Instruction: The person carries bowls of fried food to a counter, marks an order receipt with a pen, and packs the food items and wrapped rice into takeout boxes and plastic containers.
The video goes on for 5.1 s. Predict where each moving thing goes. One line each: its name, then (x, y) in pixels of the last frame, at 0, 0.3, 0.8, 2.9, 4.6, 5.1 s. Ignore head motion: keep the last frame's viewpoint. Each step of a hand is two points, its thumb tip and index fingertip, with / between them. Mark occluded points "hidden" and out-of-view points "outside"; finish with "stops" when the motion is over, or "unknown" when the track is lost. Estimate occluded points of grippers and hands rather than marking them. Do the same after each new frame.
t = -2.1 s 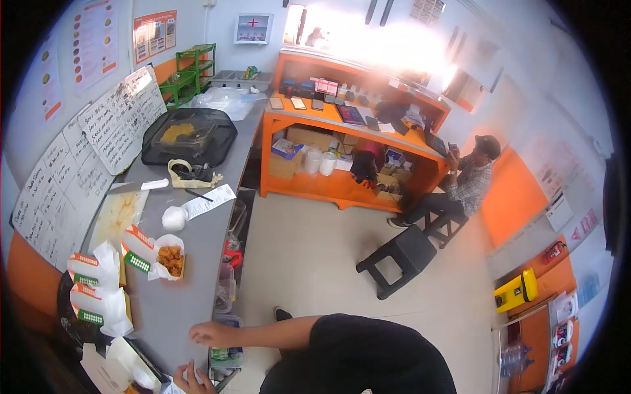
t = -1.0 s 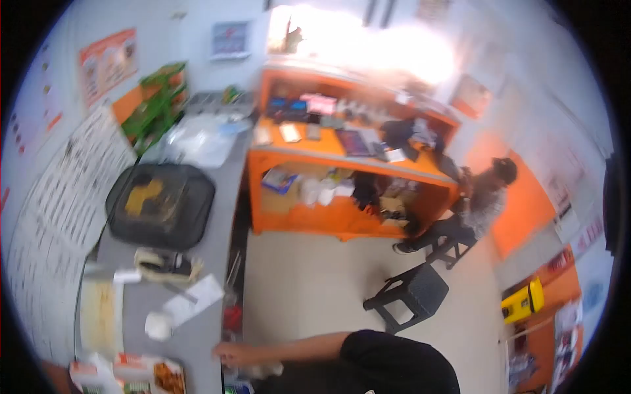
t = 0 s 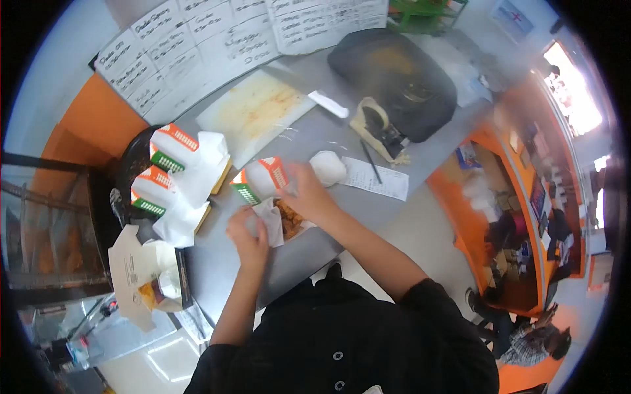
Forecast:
orange and white fried chicken takeout box: (276, 200) (272, 198) (273, 199) (269, 215) (269, 228) (269, 228)
left hand: (266, 219)/(248, 205) (246, 185)/(232, 164) (242, 177)/(239, 154) (248, 225)/(240, 206) unknown
right hand: (286, 189)/(288, 172) (281, 167)/(275, 151) (289, 176)/(286, 154) (290, 229)/(291, 202) unknown

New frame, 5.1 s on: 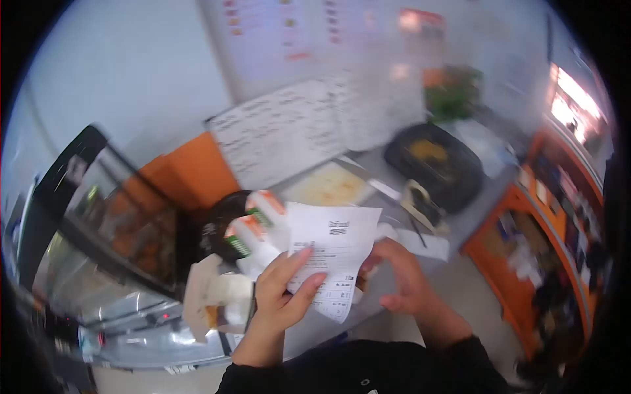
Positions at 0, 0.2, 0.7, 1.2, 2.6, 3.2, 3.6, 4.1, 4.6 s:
long GoFood order receipt: (329, 258) (391, 274) (493, 269) (515, 271) hidden (71, 242) (62, 241) hidden hidden
left hand: (320, 279)/(305, 251) (400, 284)/(398, 249) (479, 322)/(483, 262) (485, 325)/(496, 273) unknown
right hand: (373, 293)/(366, 252) (432, 259)/(434, 238) (556, 228)/(554, 224) (573, 232)/(573, 230) unknown

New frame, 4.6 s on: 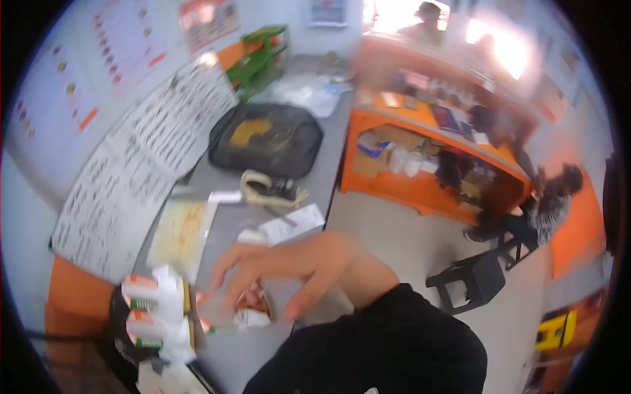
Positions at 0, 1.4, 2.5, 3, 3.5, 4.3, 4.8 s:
orange and white fried chicken takeout box: (242, 307) (231, 303) (242, 315) (241, 323) stops
left hand: outside/(113, 393) (207, 310)/(190, 294) (262, 341)/(236, 335) (275, 345)/(239, 341) (268, 338)/(237, 332) stops
right hand: (291, 315)/(231, 295) (221, 282)/(215, 271) (272, 329)/(258, 318) (265, 307)/(259, 298) (252, 315)/(249, 314) (255, 310)/(250, 304) (257, 313)/(252, 309)

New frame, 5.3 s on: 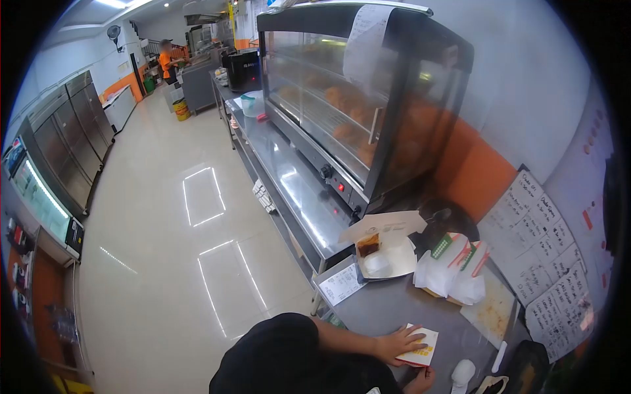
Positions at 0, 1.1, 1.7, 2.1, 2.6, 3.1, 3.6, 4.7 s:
orange and white fried chicken takeout box: (418, 346) (417, 346) (422, 353) (441, 372) (440, 353) (450, 339) (448, 351) (475, 382)
left hand: (403, 362)/(426, 345) (403, 370)/(429, 366) (413, 369)/(428, 363) (424, 380)/(443, 390) (424, 370)/(445, 369) (445, 352)/(459, 355) (446, 369)/(462, 372) (467, 393)/(480, 393)
right hand: (423, 368)/(420, 366) (426, 363)/(424, 363) (432, 373)/(441, 366) (456, 393)/(461, 384) unknown

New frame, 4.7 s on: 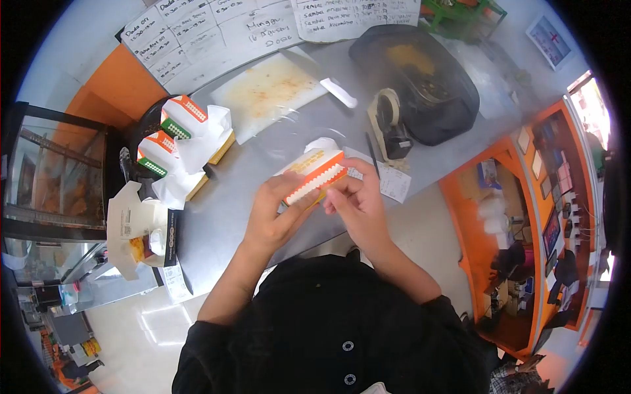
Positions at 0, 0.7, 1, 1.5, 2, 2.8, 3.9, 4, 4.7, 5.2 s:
orange and white fried chicken takeout box: (312, 176) (296, 176) (296, 175) (290, 207) (270, 192) stops
clear plastic container with wrapped rice: (322, 146) (322, 146) (322, 146) (322, 146) (322, 146) (313, 154) (263, 195) stops
left hand: (312, 205)/(317, 193) (309, 209)/(310, 206) (305, 208)/(301, 202) (295, 225)/(286, 215) (260, 151)/(240, 133) (309, 158)/(288, 139) (254, 220)/(250, 217) stops
right hand: (329, 196)/(338, 163) (319, 200)/(320, 191) (327, 200)/(340, 190) (310, 222)/(300, 194) (345, 140)/(346, 135) (340, 148)/(339, 150) (347, 146)/(350, 145) (396, 127)/(400, 124) (405, 145)/(400, 149) (395, 151)/(392, 156)

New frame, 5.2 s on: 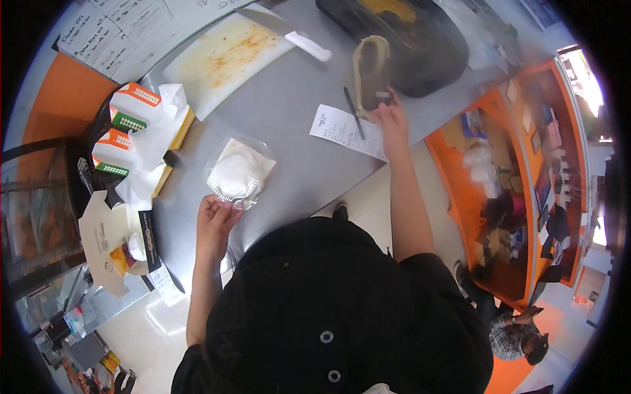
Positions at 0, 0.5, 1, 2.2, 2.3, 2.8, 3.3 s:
orange and white fried chicken takeout box: (243, 169) (243, 169) (243, 169) (243, 169) (243, 169) (243, 169) (298, 134)
clear plastic container with wrapped rice: (237, 174) (236, 174) (234, 176) (236, 176) (236, 177) (233, 175) (300, 128)
left hand: (226, 203)/(222, 199) (226, 202)/(224, 199) (226, 202)/(223, 199) (226, 205)/(225, 196) (226, 205)/(225, 197) (186, 165)/(204, 158) (258, 125)/(274, 120)
right hand: (381, 107)/(377, 112) (326, 167)/(325, 169) (274, 194)/(273, 200) (270, 193)/(273, 187) (270, 190)/(274, 183) (269, 170)/(273, 160) (333, 113)/(314, 112)

